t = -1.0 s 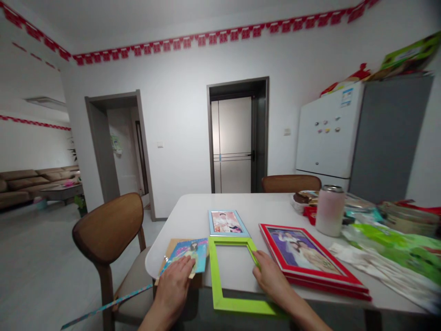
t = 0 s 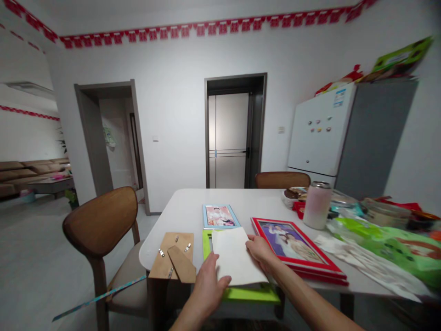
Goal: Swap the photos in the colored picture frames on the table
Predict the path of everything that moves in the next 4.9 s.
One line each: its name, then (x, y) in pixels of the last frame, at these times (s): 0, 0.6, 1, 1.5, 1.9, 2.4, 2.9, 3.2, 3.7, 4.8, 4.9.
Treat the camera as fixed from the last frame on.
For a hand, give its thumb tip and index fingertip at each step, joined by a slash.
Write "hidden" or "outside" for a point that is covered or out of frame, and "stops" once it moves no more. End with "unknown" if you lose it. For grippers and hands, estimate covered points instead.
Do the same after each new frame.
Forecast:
green picture frame: (234, 263) (234, 263) (234, 263) (234, 263) (234, 263) (234, 263) (234, 263) (227, 261) (219, 261) stops
blue photo of a woman in a dress: (236, 257) (233, 254) (230, 256) (226, 259) (224, 256) (228, 259) hidden hidden hidden hidden hidden
brown backing board: (174, 256) (174, 256) (174, 256) (174, 256) (174, 256) (176, 249) (227, 257) (225, 258) (226, 259) (224, 263) (224, 257)
left hand: (227, 279)/(218, 255) (237, 311)/(225, 262) (235, 311)/(224, 261) (235, 313)/(228, 279) (226, 304)/(220, 265) (170, 276)/(171, 250) (229, 283)/(226, 269) (232, 298)/(225, 278) (232, 300)/(223, 271) (231, 303)/(222, 272) (230, 304)/(223, 278)

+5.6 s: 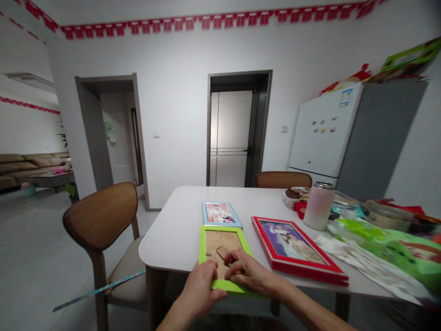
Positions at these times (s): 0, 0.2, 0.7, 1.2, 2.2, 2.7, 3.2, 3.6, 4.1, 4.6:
green picture frame: (226, 257) (226, 256) (226, 258) (225, 258) (292, 236) stops
light blue picture frame: (220, 214) (220, 214) (220, 214) (220, 214) (220, 214) (221, 213) (225, 239) (213, 217) (215, 250) (217, 250)
pink portrait photo with cream back: (220, 213) (220, 213) (220, 213) (220, 213) (220, 213) (221, 212) (225, 237) hidden hidden hidden
brown backing board: hidden hidden hidden hidden hidden hidden hidden (217, 219) (214, 248) (215, 247)
left hand: (225, 296)/(221, 271) (224, 296)/(221, 270) (224, 295)/(220, 272) (231, 303)/(230, 275) (281, 250)/(273, 237) (221, 243)/(216, 229) (241, 280)/(236, 250) (216, 236)/(209, 225) (204, 272)/(193, 251) (208, 282)/(205, 271)
right hand: (232, 278)/(226, 282) (231, 276)/(225, 280) (232, 277)/(224, 277) (247, 266)/(235, 258) (322, 240)/(313, 234) (229, 229)/(223, 218) (249, 256)/(237, 244) (233, 242)/(232, 228) (224, 264)/(214, 256) (209, 259)/(204, 255)

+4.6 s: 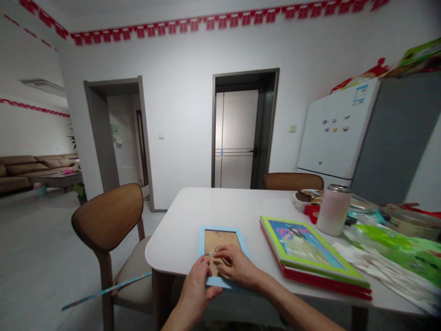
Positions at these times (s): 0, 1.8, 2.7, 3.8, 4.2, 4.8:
light blue picture frame: (225, 256) (219, 257) (229, 256) (233, 260) stops
pink portrait photo with cream back: hidden hidden (229, 254) (203, 254) (200, 250) (237, 250)
brown backing board: (223, 253) (218, 254) (177, 252) (172, 254) stops
left hand: (216, 289)/(213, 278) (206, 285)/(206, 269) (165, 257)/(162, 243) (190, 272)/(193, 254) (201, 282)/(207, 255) (215, 262)/(209, 243)

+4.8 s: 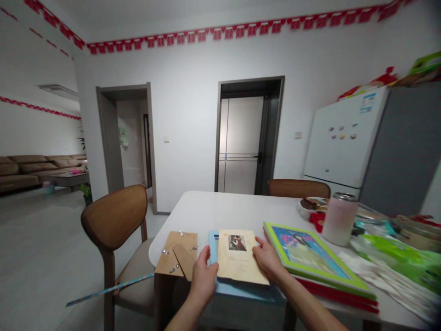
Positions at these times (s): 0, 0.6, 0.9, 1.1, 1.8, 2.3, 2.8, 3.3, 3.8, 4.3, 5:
light blue picture frame: (240, 264) (240, 264) (240, 264) (240, 264) (240, 264) (240, 264) (230, 261) (230, 262) (231, 261) (228, 261) (227, 263)
pink portrait photo with cream back: (240, 256) (233, 260) (233, 260) (231, 262) (236, 260) hidden hidden hidden hidden hidden hidden
brown backing board: (178, 254) (178, 254) (178, 254) (178, 254) (177, 249) (233, 257) (230, 259) (229, 260) (229, 260) (226, 258) (222, 261)
left hand: (218, 265)/(212, 246) (225, 286)/(221, 261) (226, 286)/(226, 269) (227, 283)/(231, 280) (171, 270)/(174, 252) (231, 279)/(232, 270) (236, 298)/(228, 281) (232, 298)/(224, 282) (228, 298)/(221, 281) (226, 295)/(220, 280) (224, 302)/(217, 285)
right hand: (252, 249)/(247, 237) (242, 254)/(238, 252) (241, 254)/(238, 245) (239, 254)/(238, 251) (188, 267)/(186, 252) (255, 276)/(247, 265) (247, 266)/(243, 267) (248, 256)/(244, 258) (246, 257)/(240, 258) (236, 281)/(225, 282) (218, 247)/(215, 248)

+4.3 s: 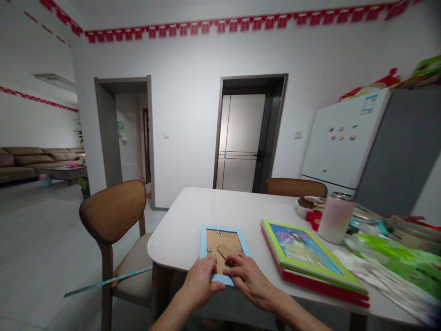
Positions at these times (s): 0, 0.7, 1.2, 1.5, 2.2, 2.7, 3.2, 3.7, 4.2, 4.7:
green picture frame: (304, 250) (304, 250) (304, 250) (304, 250) (304, 250) (263, 243) (225, 226) (226, 215) stops
light blue picture frame: (226, 255) (225, 257) (223, 262) (223, 242) (305, 243) (259, 224) (224, 213) stops
pink portrait photo with cream back: hidden hidden hidden hidden (304, 241) (259, 224) (224, 212) (223, 211) (222, 210) (224, 214)
brown backing board: (225, 252) (222, 256) (222, 261) (222, 240) hidden hidden hidden hidden hidden hidden
stack of red picture frames: (318, 288) (318, 288) (318, 288) (318, 288) (318, 288) (259, 251) (225, 234) stops
left hand: (223, 288)/(217, 273) (221, 294)/(215, 278) (226, 307)/(221, 273) (227, 274)/(227, 253) (286, 256)/(281, 243) (242, 247)/(243, 234) (207, 222)/(202, 214) (241, 205)/(222, 180) (203, 202)/(216, 223) unknown
right hand: (234, 274)/(222, 275) (217, 241)/(213, 243) (219, 231)/(220, 235) (247, 238)/(240, 235) (335, 251)/(324, 246) (279, 234)/(275, 233) (242, 213)/(245, 207) (240, 209)/(247, 181) (231, 205)/(231, 228) (225, 233)/(221, 226)

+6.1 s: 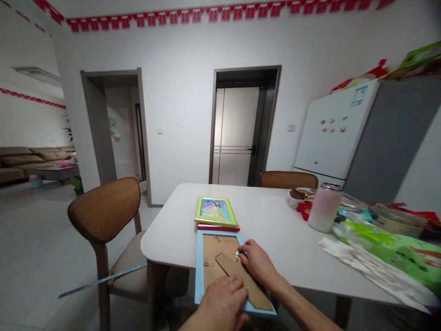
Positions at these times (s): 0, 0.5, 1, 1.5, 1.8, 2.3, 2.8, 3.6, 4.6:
light blue picture frame: (227, 268) (226, 269) (227, 265) (229, 266) (228, 266) (230, 277) (230, 265) (241, 262) (239, 267)
pink portrait photo with cream back: hidden hidden hidden hidden hidden hidden (230, 262) (213, 242) (197, 257)
brown backing board: (227, 266) (225, 267) (225, 262) (227, 264) (227, 264) (217, 254) (174, 252) stops
left hand: (248, 322)/(251, 290) (219, 318)/(205, 261) (217, 307)/(207, 255) (216, 308)/(206, 256) (216, 308)/(205, 255) (203, 254)/(201, 240) (158, 252)/(158, 243) (206, 247)/(209, 234) (195, 284)/(206, 263)
right hand: (243, 254)/(238, 252) (220, 239)/(217, 239) (208, 259)/(208, 259) (223, 274)/(216, 266) (226, 282)/(221, 271) (221, 254)/(215, 246) (249, 257)/(248, 243) (258, 248)/(257, 235) (250, 252)/(247, 245)

